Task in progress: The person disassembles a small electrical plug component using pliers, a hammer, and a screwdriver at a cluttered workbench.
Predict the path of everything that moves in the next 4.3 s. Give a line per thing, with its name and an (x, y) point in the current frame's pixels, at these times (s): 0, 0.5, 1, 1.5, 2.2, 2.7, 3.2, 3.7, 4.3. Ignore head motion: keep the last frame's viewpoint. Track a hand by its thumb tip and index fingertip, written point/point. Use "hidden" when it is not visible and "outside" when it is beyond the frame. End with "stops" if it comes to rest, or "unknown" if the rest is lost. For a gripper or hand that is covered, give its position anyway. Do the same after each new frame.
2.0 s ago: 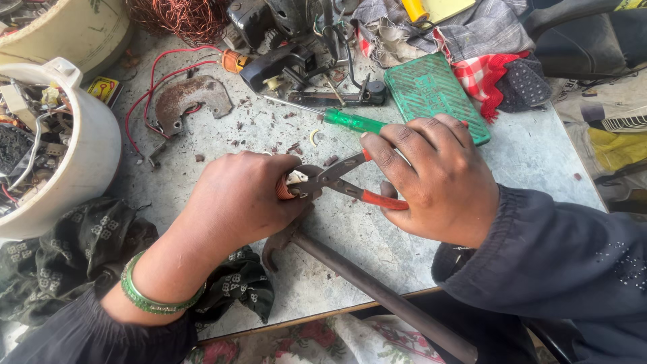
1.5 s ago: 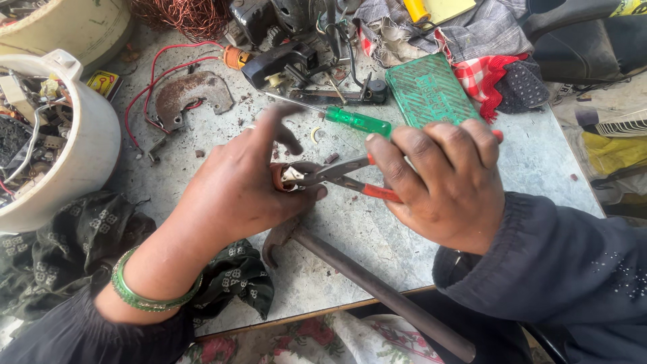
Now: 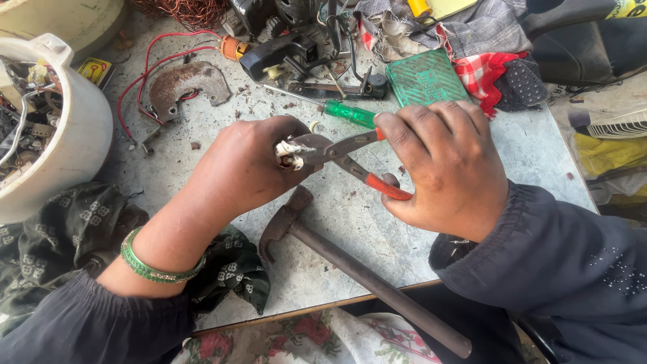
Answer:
red-handled cutting pliers: (350, 155) (357, 165) (371, 183) (355, 171) (345, 186) (354, 181) (356, 168) (351, 177) (356, 177)
orange and white plug component: (289, 155) (299, 161) (298, 167) (271, 143) (289, 176) (283, 155) (289, 171) (298, 183) (294, 160)
left hand: (315, 164)/(305, 140) (284, 157)/(313, 107) (281, 148)/(315, 101) (294, 146)/(287, 127) (305, 209)/(316, 185) (288, 149)/(304, 124) (302, 181)/(316, 126) (303, 196)/(283, 177) (273, 132)/(265, 146)
right hand: (385, 183)/(381, 121) (396, 206)/(380, 144) (400, 224)/(364, 195) (394, 210)/(379, 136) (375, 189)/(364, 145) (396, 216)/(377, 179) (392, 191)/(388, 127) (390, 187)/(383, 139) (385, 225)/(366, 180)

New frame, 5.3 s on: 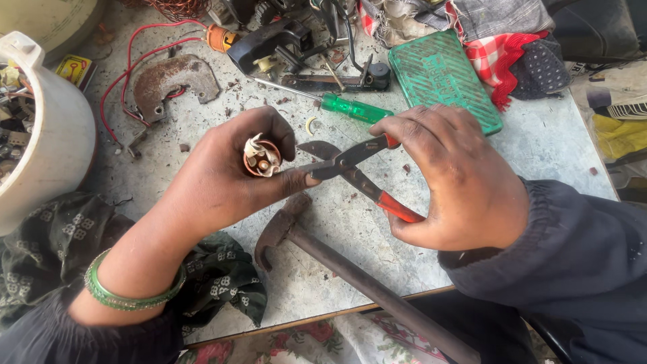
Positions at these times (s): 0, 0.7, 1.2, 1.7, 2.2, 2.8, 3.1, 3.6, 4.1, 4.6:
red-handled cutting pliers: (356, 167) (354, 162) (357, 159) (347, 174) (344, 201) (352, 235) (363, 156) (365, 187) stops
orange and white plug component: (262, 157) (279, 160) (292, 154) (284, 174) (274, 214) (277, 273) (259, 160) (269, 161) (283, 163) (267, 163)
left hand: (308, 184)/(283, 159) (301, 177)/(287, 151) (298, 159)/(263, 157) (292, 193)/(269, 188) (294, 258)/(289, 254) (272, 347)/(243, 322) (302, 160)/(270, 155) (280, 134)/(256, 144) (282, 128)/(263, 143) (293, 154)/(261, 154)
right hand: (392, 209)/(381, 124) (391, 200)/(382, 122) (394, 200)/(388, 134) (393, 183)/(376, 142) (388, 184)/(368, 162) (407, 180)/(397, 166) (395, 192)/(386, 119) (404, 239)/(358, 186) (398, 239)/(356, 208) (405, 237)/(359, 201)

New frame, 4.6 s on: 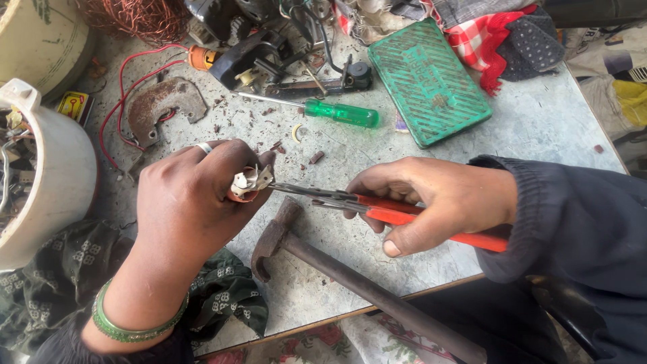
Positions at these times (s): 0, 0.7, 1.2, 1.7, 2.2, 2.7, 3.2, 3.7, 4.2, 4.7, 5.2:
red-handled cutting pliers: (354, 202) (349, 206) (333, 194) (332, 210) (350, 215) (345, 190) (343, 186) (338, 188) (339, 182) (335, 188) (336, 202)
orange and white plug component: (249, 184) (273, 201) (266, 196) (252, 218) (256, 233) (254, 200) (255, 196) (272, 201) (288, 193) (278, 206) (279, 228)
left hand: (274, 172)/(241, 176) (252, 179)/(249, 188) (268, 202)/(239, 198) (276, 247)/(268, 240) (282, 270)/(293, 249) (287, 215)/(261, 196) (271, 192)/(239, 193) (260, 197)/(254, 188) (266, 176)/(256, 184) (290, 213)/(261, 214) (287, 251)/(267, 246)
right hand: (392, 250)/(349, 211) (390, 254)/(350, 206) (374, 215)/(353, 160) (364, 207)/(349, 167) (380, 201)/(366, 169) (394, 225)/(356, 152) (396, 224)/(352, 145) (389, 224)/(349, 147) (381, 202)/(362, 145) (372, 168)/(351, 148) (363, 162)/(343, 156)

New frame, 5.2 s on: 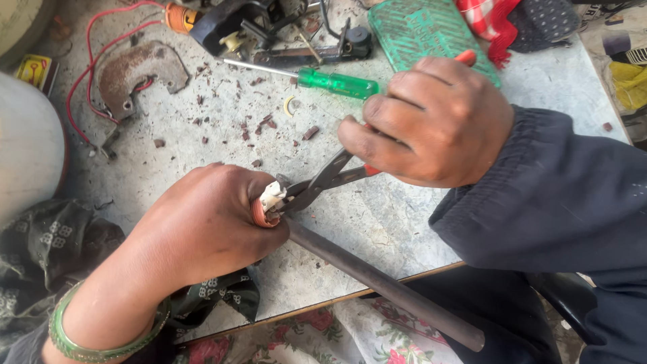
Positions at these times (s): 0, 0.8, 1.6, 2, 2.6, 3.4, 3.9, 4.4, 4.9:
red-handled cutting pliers: (334, 176) (330, 141) (324, 174) (311, 187) (301, 205) (321, 157) (326, 148) (334, 197) (334, 197)
orange and white plug component: (269, 205) (255, 131) (274, 167) (259, 186) (262, 204) (193, 124) (199, 113) (272, 149) (305, 167)
left hand: (277, 230)/(255, 224) (258, 149)/(230, 114) (256, 175)/(247, 171) (258, 209)/(246, 200) (256, 249)/(242, 238) (247, 158)/(217, 102) (244, 142)/(207, 81) (281, 177)/(273, 127) (310, 196)/(307, 144)
right hand: (363, 132)/(343, 124) (372, 150)/(350, 104) (370, 155)/(339, 123) (359, 141)/(326, 135) (351, 151)/(326, 152) (365, 176)/(331, 102) (362, 171)/(329, 99) (333, 184)/(315, 114) (333, 177)/(317, 148)

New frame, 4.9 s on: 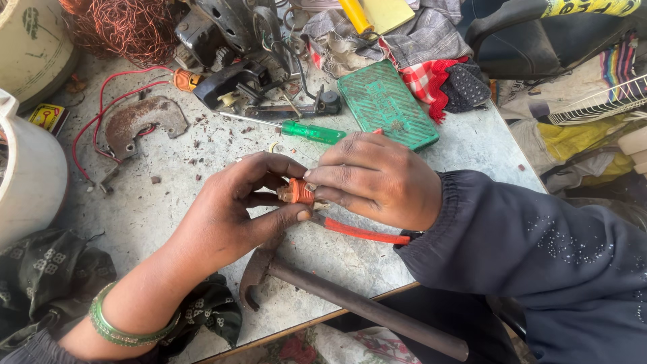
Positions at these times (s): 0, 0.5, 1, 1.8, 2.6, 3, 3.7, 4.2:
orange and white plug component: (299, 192) (301, 197) (305, 203) (298, 199) (310, 210) (297, 215) (305, 218) (309, 226)
left hand: (302, 218)/(300, 174) (303, 218)/(299, 184) (301, 225)/(307, 187) (307, 218)/(296, 187) (303, 196)/(303, 207) (311, 226)/(284, 208) (307, 218)/(296, 205) (297, 199)/(313, 209)
right hand: (322, 201)/(310, 175) (323, 210)/(317, 180) (337, 198)/(321, 184) (323, 206)/(318, 191) (322, 203)/(313, 195) (327, 229)/(323, 210) stops

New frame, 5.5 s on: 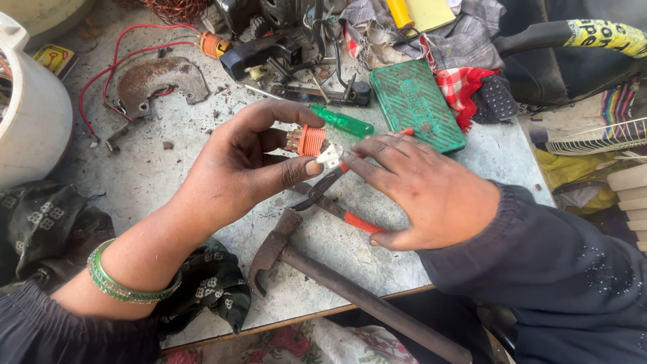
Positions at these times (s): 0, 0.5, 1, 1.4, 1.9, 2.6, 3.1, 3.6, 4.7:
red-handled cutting pliers: (332, 196) (348, 156) (376, 182) (373, 196) (369, 201) (361, 229) (351, 198) (338, 177) (347, 194)
orange and white plug component: (312, 143) (267, 97) (267, 92) (303, 139) (300, 144) (285, 216) (282, 196) (280, 181) (284, 195)
left hand: (312, 172)/(314, 123) (280, 126)/(262, 75) (260, 125)/(270, 45) (290, 168)/(326, 108) (299, 159)/(328, 121) (300, 162)/(300, 184) (296, 139)/(283, 169) (292, 136)/(282, 166) (280, 209)/(274, 183)
right hand: (378, 241)/(348, 157) (384, 205)/(373, 122) (410, 234)/(352, 166) (424, 241)/(343, 215) (424, 243)/(345, 225) (395, 270)/(343, 236) (378, 212)/(360, 168) (370, 178)/(351, 146) (378, 202)/(359, 163)

